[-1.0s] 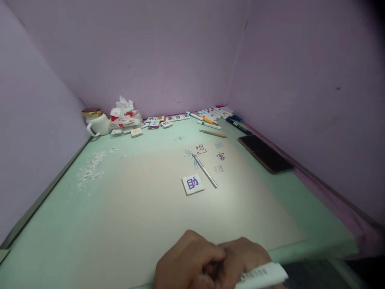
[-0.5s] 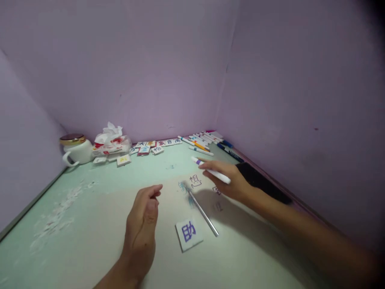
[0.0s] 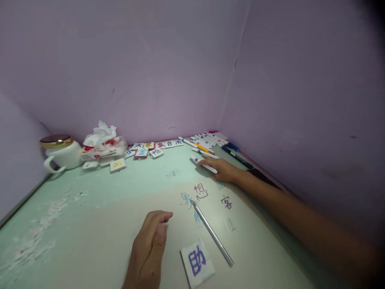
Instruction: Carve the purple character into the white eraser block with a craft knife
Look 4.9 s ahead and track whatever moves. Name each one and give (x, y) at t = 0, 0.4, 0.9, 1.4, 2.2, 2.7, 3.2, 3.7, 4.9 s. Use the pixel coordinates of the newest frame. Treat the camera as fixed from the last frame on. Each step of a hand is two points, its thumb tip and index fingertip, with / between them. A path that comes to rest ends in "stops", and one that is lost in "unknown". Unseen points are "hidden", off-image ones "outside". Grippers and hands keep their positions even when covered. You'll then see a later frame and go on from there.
silver craft knife: (212, 232) (212, 232) (210, 230) (210, 226) (223, 212) (237, 221) (254, 248) (248, 251) (203, 274)
left hand: (165, 222)/(172, 220) (165, 223)/(173, 222) (165, 241)/(176, 230) (159, 231)/(168, 221) (163, 238)/(172, 233) (202, 287)/(190, 233) (197, 279)/(194, 247) (199, 281)/(193, 244) (195, 255)/(190, 265)
right hand: (215, 172)/(197, 166) (213, 166)/(194, 159) (215, 231)/(216, 228) (217, 232)/(216, 234) (222, 211)/(215, 208) (228, 236)/(226, 218) (242, 233)/(221, 232) (220, 243)/(222, 245) (201, 284)/outside

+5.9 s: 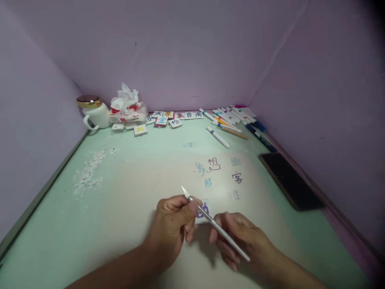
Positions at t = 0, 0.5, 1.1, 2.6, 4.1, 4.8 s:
silver craft knife: (217, 226) (271, 218) (251, 201) (246, 199) (243, 199) (246, 201)
left hand: (202, 204)/(202, 210) (202, 224)/(205, 210) (199, 221)/(197, 200) (204, 220)/(202, 201) stops
right hand: (222, 215)/(212, 236) (251, 204)/(247, 207) (235, 197)/(227, 204) (222, 200)/(220, 207) (220, 200)/(220, 208) (219, 200)/(218, 209)

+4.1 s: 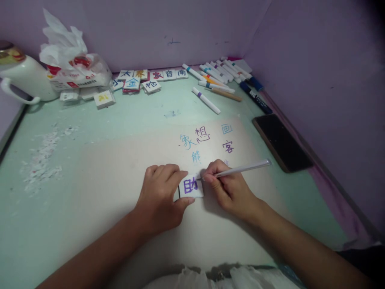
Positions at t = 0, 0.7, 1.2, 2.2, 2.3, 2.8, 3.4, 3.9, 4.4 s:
silver craft knife: (233, 171) (237, 173) (236, 176) (229, 177) (229, 177) (229, 175) (229, 175) (230, 178) (229, 182)
right hand: (207, 176)/(208, 183) (206, 176)/(205, 185) (204, 180)/(203, 186) (198, 182)/(197, 189) (197, 182)/(197, 189) (198, 180)/(197, 186) (196, 180)/(196, 186) (196, 181)/(196, 186) (195, 183)/(196, 189)

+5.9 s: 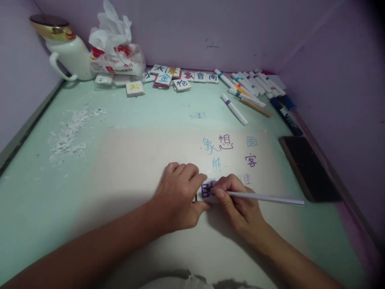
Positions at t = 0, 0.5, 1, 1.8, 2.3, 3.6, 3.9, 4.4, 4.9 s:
silver craft knife: (257, 197) (259, 183) (258, 188) (258, 188) (259, 188) (260, 196) (261, 201) (260, 215) (260, 212)
right hand: (217, 190)/(219, 197) (223, 183)/(221, 191) (220, 187)/(220, 194) (219, 189)/(224, 195) (220, 189)/(225, 195) (219, 192)/(220, 199) (218, 195)/(219, 201) (218, 198)/(219, 207) (218, 198)/(223, 206)

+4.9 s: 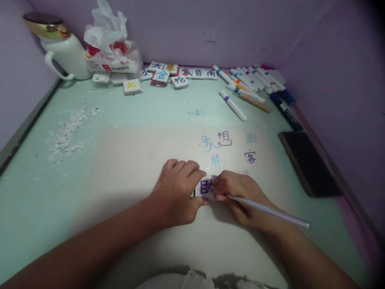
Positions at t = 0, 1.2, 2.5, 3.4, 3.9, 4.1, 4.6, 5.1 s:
silver craft knife: (259, 207) (263, 199) (261, 203) (259, 204) (257, 208) (256, 208) (257, 210) (276, 206)
right hand: (217, 195)/(221, 202) (221, 191)/(224, 199) (216, 192)/(215, 197) (214, 194)/(215, 198) (213, 193)/(215, 201) (213, 194)/(215, 201) (214, 195)/(215, 202) (229, 193)/(227, 198)

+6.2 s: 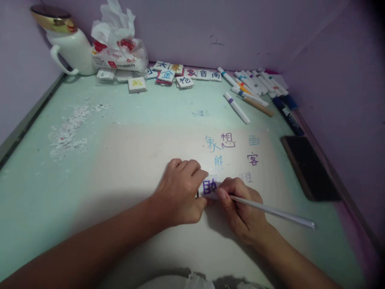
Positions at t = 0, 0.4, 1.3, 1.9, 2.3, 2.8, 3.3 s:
silver craft knife: (263, 208) (265, 211) (268, 192) (266, 191) (267, 193) (265, 194) (262, 196)
left hand: (204, 194)/(206, 182) (203, 194)/(207, 183) (205, 196)/(213, 178) (212, 201)/(214, 175) (212, 201)/(214, 175) (212, 202)/(215, 175) (211, 197)/(214, 176)
right hand: (221, 191)/(221, 199) (220, 193)/(221, 201) (229, 189)/(225, 194) (226, 186)/(224, 191) (225, 188)/(223, 191) (223, 187)/(222, 191) (221, 188)/(222, 195)

